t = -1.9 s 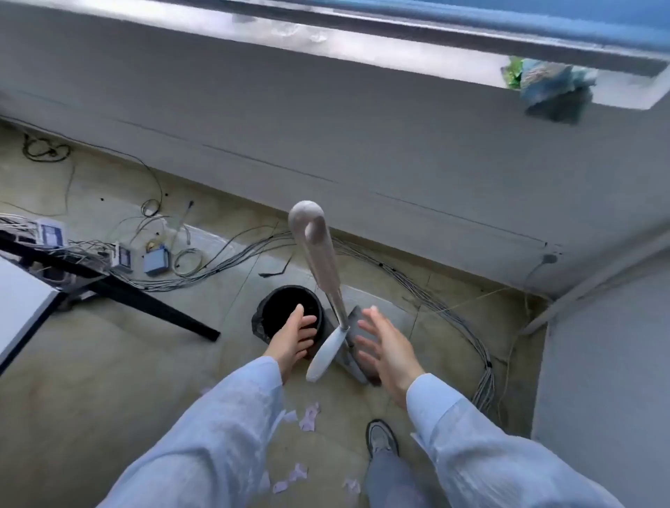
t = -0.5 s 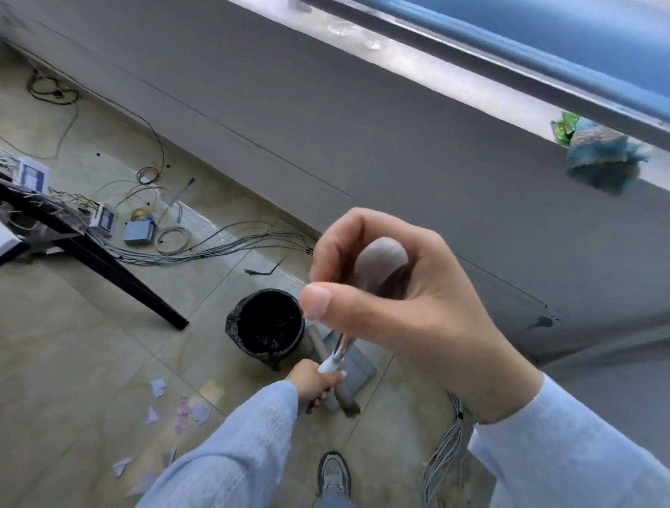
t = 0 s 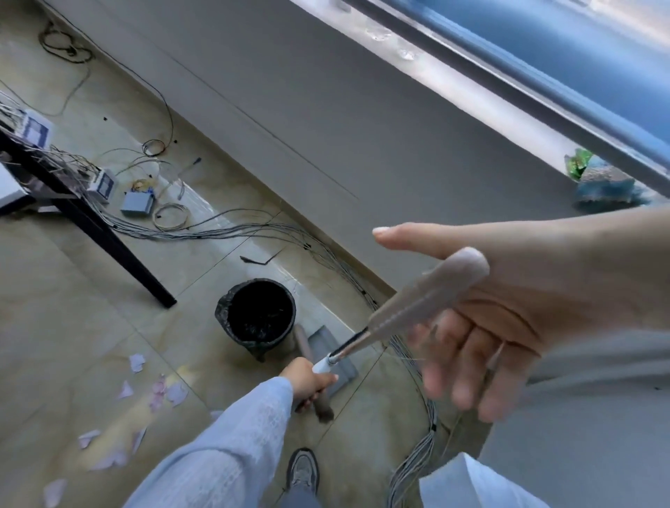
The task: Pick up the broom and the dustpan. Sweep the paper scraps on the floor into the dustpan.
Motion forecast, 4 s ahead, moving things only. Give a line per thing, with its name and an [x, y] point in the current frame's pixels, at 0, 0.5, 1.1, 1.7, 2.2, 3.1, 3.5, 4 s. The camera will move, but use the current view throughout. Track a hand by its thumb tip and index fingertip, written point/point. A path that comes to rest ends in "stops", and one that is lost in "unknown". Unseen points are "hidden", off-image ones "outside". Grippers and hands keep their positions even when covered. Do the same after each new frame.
broom with taupe grip and metal pole: [364, 352] [337, 379] [403, 407] [394, 480] outside hidden hidden outside
gray long-handled dustpan: [326, 362] [319, 371] [322, 380] [346, 414] outside hidden hidden hidden
left hand: [335, 377]/[320, 387] [330, 387]/[313, 396] [330, 411]/[318, 418] [326, 420]/[307, 431] outside outside unknown

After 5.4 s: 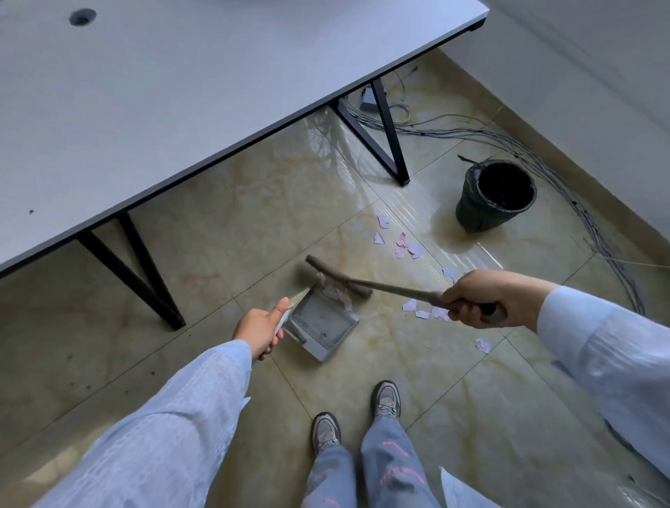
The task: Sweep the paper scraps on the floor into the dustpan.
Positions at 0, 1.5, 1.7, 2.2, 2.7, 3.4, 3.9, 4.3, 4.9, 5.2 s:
broom with taupe grip and metal pole: [389, 289] [402, 299] [461, 259] [521, 210] [467, 196] [455, 173] [416, 183] [436, 181] [573, 232] [607, 273]
gray long-handled dustpan: [320, 324] [321, 317] [351, 286] [403, 222] [396, 202] [377, 186] [366, 190] [366, 189] [426, 198] [469, 208]
pink and white paper scraps: [408, 267] [408, 267] [408, 267] [408, 267] [447, 189] [385, 177] [371, 183] [370, 172] [422, 204] [463, 214]
left hand: [286, 296]/[279, 335] [296, 278]/[287, 315] [325, 246]/[312, 281] [389, 192]/[373, 216] [383, 170]/[366, 190] [359, 158]/[342, 176] [343, 159]/[327, 185] [343, 161]/[325, 187] [409, 171]/[384, 179] [458, 181]/[429, 189]
right hand: [445, 301]/[444, 309] [461, 326]/[459, 331] [501, 295]/[503, 294] [545, 236]/[543, 230] [482, 221]/[483, 214] [483, 200]/[480, 197] [439, 211]/[433, 208] [484, 210]/[478, 215] [618, 272]/[602, 263] [628, 311]/[628, 299]

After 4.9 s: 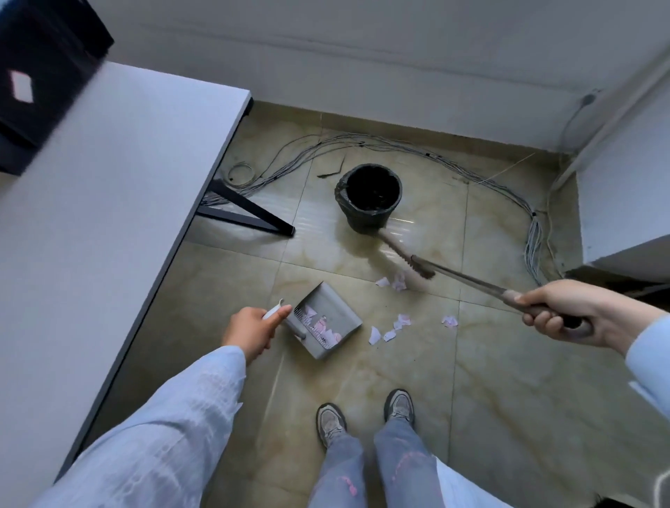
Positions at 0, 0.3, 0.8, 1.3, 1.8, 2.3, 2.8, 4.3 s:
broom with taupe grip and metal pole: [461, 277] [507, 286] [460, 299] [453, 318] [550, 340] [561, 397] [494, 443] [536, 438]
gray long-handled dustpan: [322, 319] [365, 299] [379, 298] [374, 306] [370, 355] [416, 414] [420, 418] [416, 435]
pink and white paper scraps: [322, 329] [347, 312] [351, 315] [348, 320] [337, 347] [364, 386] [370, 386] [358, 382]
left hand: [288, 305]/[270, 336] [338, 281]/[319, 309] [349, 273]/[332, 300] [339, 280]/[324, 308] [323, 324]/[303, 357] [367, 396]/[352, 433] [377, 395]/[363, 432] [351, 392]/[331, 437]
right hand: [518, 302]/[501, 295] [543, 311]/[538, 307] [480, 334]/[468, 325] [518, 362]/[513, 366] [600, 379]/[607, 386] [587, 427]/[584, 425] [532, 495]/outside [611, 502]/[585, 487]

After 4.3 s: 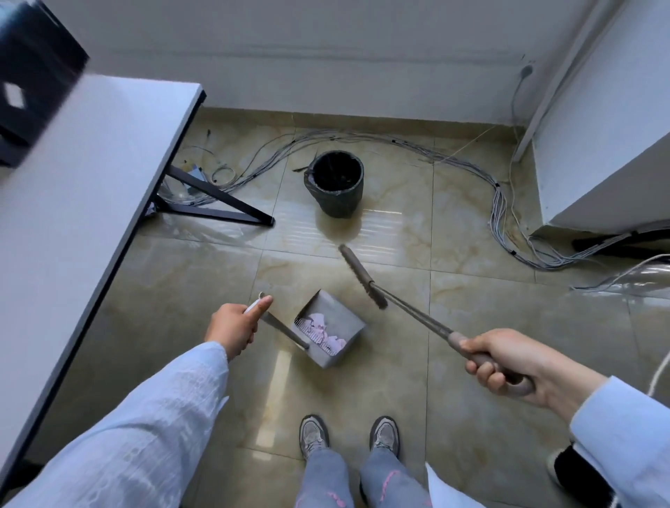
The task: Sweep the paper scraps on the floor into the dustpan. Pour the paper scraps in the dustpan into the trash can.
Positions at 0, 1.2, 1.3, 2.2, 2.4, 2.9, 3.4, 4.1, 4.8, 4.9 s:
broom with taupe grip and metal pole: [412, 311] [438, 86] [444, 82] [445, 45] [441, 41] [436, 38] [438, 37] [427, 37] [422, 41] [422, 40]
gray long-handled dustpan: [327, 328] [332, 91] [341, 85] [353, 31] [343, 26] [333, 31] [329, 7] outside [322, 9] [323, 11]
pink and white paper scraps: [321, 334] [327, 118] [334, 112] [344, 62] [334, 56] [327, 61] [321, 40] [317, 27] [319, 38] [323, 44]
left hand: [270, 296]/[254, 329] [270, 11]/[258, 57] [274, 3]/[260, 43] outside outside outside outside outside [312, 56]/[284, 45] [312, 60]/[286, 50]
right hand: [463, 346]/[449, 342] [468, 96]/[473, 85] [474, 89]/[479, 77] [470, 50]/[476, 36] [463, 47]/[469, 34] [461, 39]/[466, 25] [464, 36]/[468, 23] [455, 34]/[460, 16] [450, 35]/[454, 22] [451, 35]/[454, 21]

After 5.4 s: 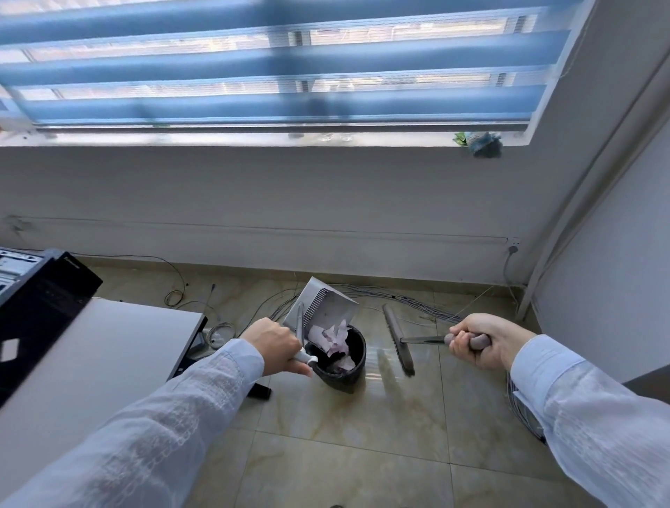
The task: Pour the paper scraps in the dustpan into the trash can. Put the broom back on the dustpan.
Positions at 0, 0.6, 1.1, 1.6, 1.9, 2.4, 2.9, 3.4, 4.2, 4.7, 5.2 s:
broom with taupe grip and metal pole: [423, 339] [426, 340] [425, 340] [429, 344] [433, 344] [431, 345] [429, 341] [432, 309] [477, 290] [472, 287] [461, 285]
gray long-handled dustpan: [320, 313] [316, 317] [309, 323] [328, 316] [334, 323] [351, 313] [333, 314] [341, 320] [418, 311] [427, 308] [413, 324]
pink and white paper scraps: [332, 342] [339, 350] [335, 351] [341, 357] stops
left hand: [312, 367]/[285, 344] [304, 309]/[270, 319] [297, 295]/[262, 310] [332, 378]/[304, 352] [327, 415]/[303, 382] [307, 426]/[293, 396] [327, 371]/[297, 347] [334, 242]/[300, 265] [413, 244]/[403, 270] [413, 288]/[413, 309] [406, 319]/[406, 333]
right hand: [451, 334]/[455, 335] [455, 335]/[459, 335] [454, 334]/[455, 336] [459, 339]/[463, 339] [462, 339]/[466, 340] [460, 339]/[465, 339] [463, 331]/[460, 333] [475, 288]/[461, 291] [510, 274]/[505, 273] [500, 275]/[491, 285] [491, 275]/[485, 287]

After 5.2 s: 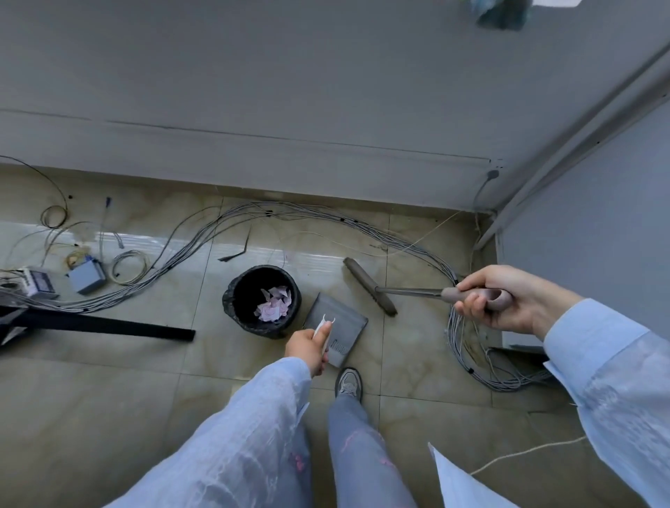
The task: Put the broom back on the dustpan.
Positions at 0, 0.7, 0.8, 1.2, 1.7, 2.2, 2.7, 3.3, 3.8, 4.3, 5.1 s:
broom with taupe grip and metal pole: [410, 292] [377, 284] [373, 285] [357, 291] [347, 313] [339, 321] [330, 315] [313, 314] [297, 313] [333, 311] [346, 316]
gray long-handled dustpan: [337, 329] [334, 315] [334, 315] [334, 318] [334, 331] [329, 324] [328, 322] [323, 305] [315, 308] stops
left hand: [328, 322]/[322, 347] [335, 323]/[338, 345] [337, 322]/[339, 344] [339, 320]/[325, 323] [345, 336]/[331, 311] [346, 336]/[333, 311] [310, 333]/[318, 294] [341, 339]/[345, 290] [336, 337]/[346, 298] [332, 333]/[339, 314] [334, 338]/[341, 311]
right hand: [458, 291]/[446, 295] [413, 286]/[411, 285] [407, 287]/[404, 286] [389, 293]/[386, 293] [369, 310]/[370, 307] [363, 311]/[364, 316] [354, 300]/[358, 307] [333, 307]/[340, 322] [314, 302]/[321, 318] [324, 287]/[324, 315] [330, 345]/[324, 306]

